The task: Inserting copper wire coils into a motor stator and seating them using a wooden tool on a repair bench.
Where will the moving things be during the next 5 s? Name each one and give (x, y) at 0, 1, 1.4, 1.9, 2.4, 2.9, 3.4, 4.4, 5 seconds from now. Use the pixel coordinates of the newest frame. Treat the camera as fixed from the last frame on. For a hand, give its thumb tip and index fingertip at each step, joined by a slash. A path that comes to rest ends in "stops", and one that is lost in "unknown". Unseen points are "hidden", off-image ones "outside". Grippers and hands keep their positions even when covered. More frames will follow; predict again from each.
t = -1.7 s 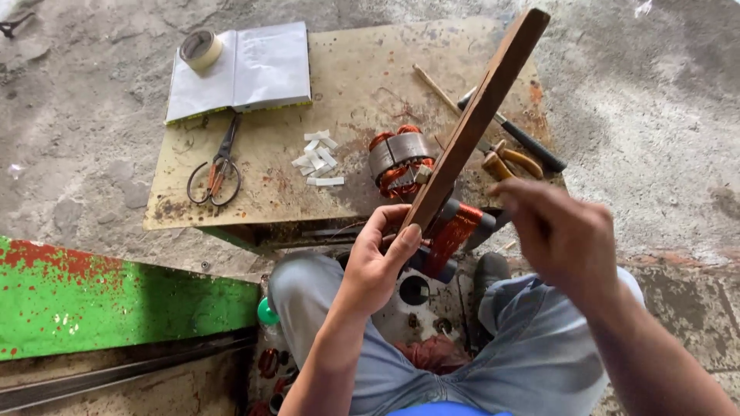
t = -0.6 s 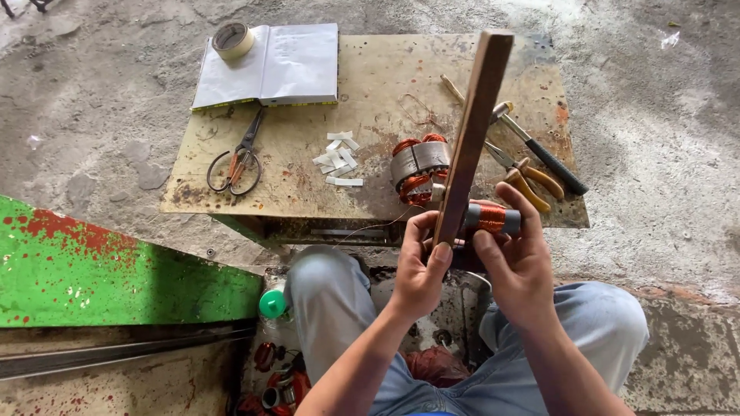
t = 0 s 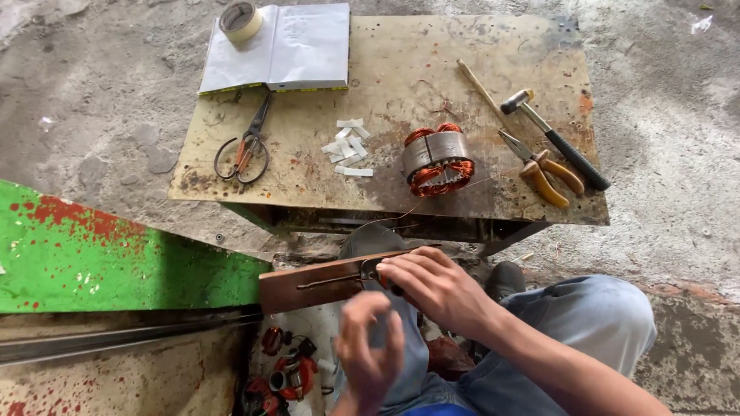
wooden coil winding jig with two metal posts: (345, 281) (339, 288) (339, 287) (338, 287) (329, 294) (324, 294) (322, 294) (269, 162) (269, 162)
copper wire coil: hidden (393, 286) (396, 286) (395, 288) (400, 293) (373, 294) (397, 296) (533, 220) (478, 260)
left hand: (391, 315)/(386, 305) (375, 310)/(361, 289) (378, 311)/(366, 293) (377, 310)/(366, 295) (377, 303)/(372, 303) (365, 301)/(360, 301) (371, 305)/(363, 282) (347, 158)/(328, 147) (464, 277)/(478, 281)
right hand: (397, 290)/(380, 267) (413, 294)/(422, 250) (418, 296)/(419, 261) (416, 294)/(421, 272) (410, 285)/(428, 284) (390, 304)/(372, 278) (403, 318)/(395, 303) (532, 235)/(510, 249) (483, 285)/(470, 301)

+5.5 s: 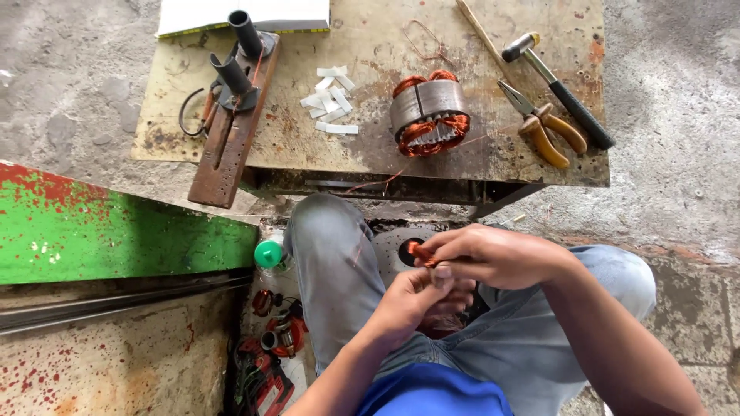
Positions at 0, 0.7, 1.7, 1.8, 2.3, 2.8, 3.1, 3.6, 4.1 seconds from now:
copper wire coil: (423, 255) (494, 191) (444, 149) (445, 148) (438, 150) (435, 148) (438, 146) hidden hidden
steel motor stator with copper windings: (429, 113) (429, 113) (429, 113) (429, 113) (429, 113) (430, 111) (433, 112) (406, 122) (405, 119)
left hand: (446, 274)/(465, 282) (468, 155)/(469, 149) (453, 169)/(442, 135) (450, 163)/(443, 136) (438, 159)/(436, 140) (423, 84)/(411, 36) (448, 77)/(438, 42) (381, 94)/(398, 73) (406, 120)/(412, 104)
right hand: (437, 273)/(424, 273) (496, 219)/(488, 218) (456, 180)/(457, 173) (451, 180)/(455, 172) (427, 182)/(433, 174) (437, 175)/(441, 167) (437, 172)/(441, 171) (431, 161)/(435, 164) (422, 149)/(433, 166)

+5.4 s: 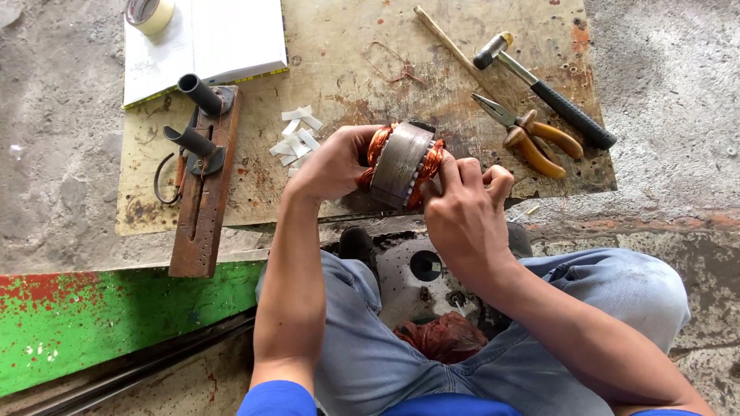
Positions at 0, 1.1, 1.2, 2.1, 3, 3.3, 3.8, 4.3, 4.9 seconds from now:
left hand: (406, 182)/(406, 162) (389, 176)/(394, 179) (384, 177)/(385, 183) (372, 175)/(377, 174) (367, 168)/(378, 169) (367, 168)/(380, 163) (365, 168)/(380, 164) (373, 176)/(374, 173) (373, 174)/(381, 164)
right hand: (424, 188)/(441, 204) (436, 187)/(444, 188) (438, 190)/(441, 191) stops

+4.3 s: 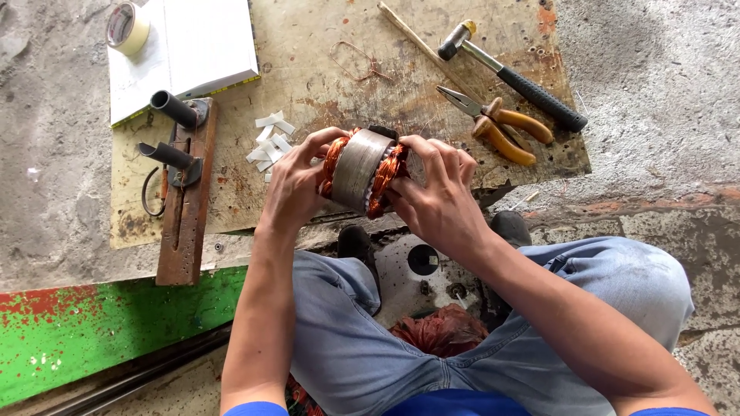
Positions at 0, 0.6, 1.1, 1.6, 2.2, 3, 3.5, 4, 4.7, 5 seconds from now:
steel motor stator with copper windings: (361, 170) (361, 171) (361, 171) (362, 170) (364, 166) (364, 165) (374, 152) stops
white insulation paper strip: hidden hidden hidden hidden hidden hidden hidden hidden (339, 211) (351, 113)
left hand: (339, 177)/(339, 174) (338, 175)/(344, 165) (340, 176)/(346, 162) (346, 174)/(344, 163) (341, 171)/(346, 163) (341, 168)/(347, 163) (367, 194)/(356, 163) (272, 168)/(261, 155) (327, 214)/(336, 212) (371, 125)/(352, 81)
right hand: (392, 194)/(404, 192) (393, 195)/(406, 192) (388, 192)/(405, 193) (391, 192)/(404, 190) (397, 191)/(404, 191) (398, 194)/(401, 189) (397, 190)/(400, 180) stops

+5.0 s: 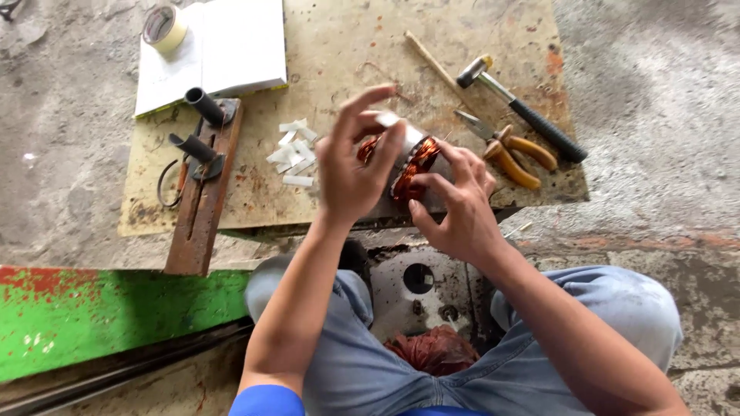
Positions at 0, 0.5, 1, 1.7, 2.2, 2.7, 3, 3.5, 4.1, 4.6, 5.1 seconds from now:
white insulation paper strip: (388, 120) (408, 133) (410, 138) (400, 147) (396, 148) (403, 152) (401, 151) (400, 151) (401, 147) (403, 145) (446, 179)
left hand: (406, 132)/(393, 92) (416, 138)/(407, 104) (410, 140)/(408, 132) (413, 160)/(404, 138) (412, 159)/(404, 145) (408, 165)/(398, 143) (409, 160)/(401, 143) (408, 161)/(404, 147) (410, 155)/(401, 142) (404, 145)/(403, 138) (411, 148)/(405, 124)
right hand: (415, 206)/(413, 186) (413, 165)/(431, 143) (421, 145)/(420, 132) (409, 149)/(409, 140) (410, 149)/(411, 145) (404, 153)/(410, 145) (411, 153)/(413, 148) (411, 152)/(413, 149) (409, 147)/(409, 142) (410, 140)/(412, 139) (453, 186)/(448, 174)

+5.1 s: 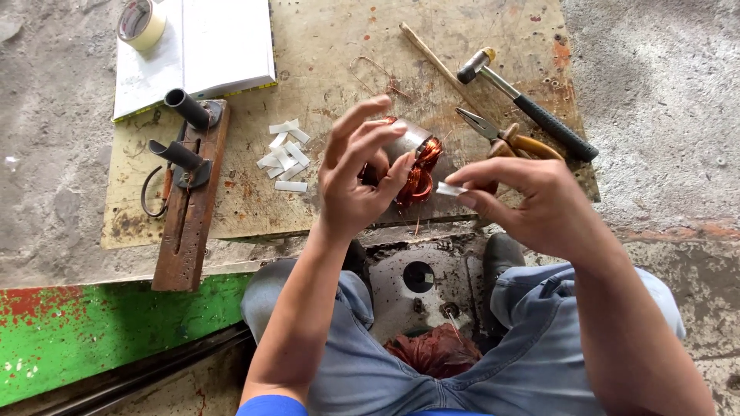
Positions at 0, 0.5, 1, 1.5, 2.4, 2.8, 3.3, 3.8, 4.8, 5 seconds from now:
steel motor stator with copper windings: (400, 158) (392, 173) (387, 178) (388, 179) (387, 177) (387, 174) (388, 175) (390, 172) (396, 166) (401, 163)
white insulation paper strip: (451, 190) (425, 200) (411, 208) (410, 207) hidden hidden hidden hidden hidden hidden
left hand: (412, 155)/(405, 131) (379, 205)/(398, 159) (375, 213)/(357, 179) (376, 214)/(351, 199) (369, 210)/(358, 200) (368, 209)/(363, 193) (366, 206)/(362, 190) (368, 204)/(363, 191) (377, 195)/(367, 190) (363, 170)/(357, 189)
right hand: (459, 197)/(453, 184) (426, 208)/(426, 192) (410, 214)/(415, 204) (411, 213)/(418, 205) (410, 209)/(417, 206) (414, 214)/(424, 209) (412, 211)/(420, 210) (410, 208)/(422, 205) (435, 223)/(438, 183) (434, 212)/(441, 179)

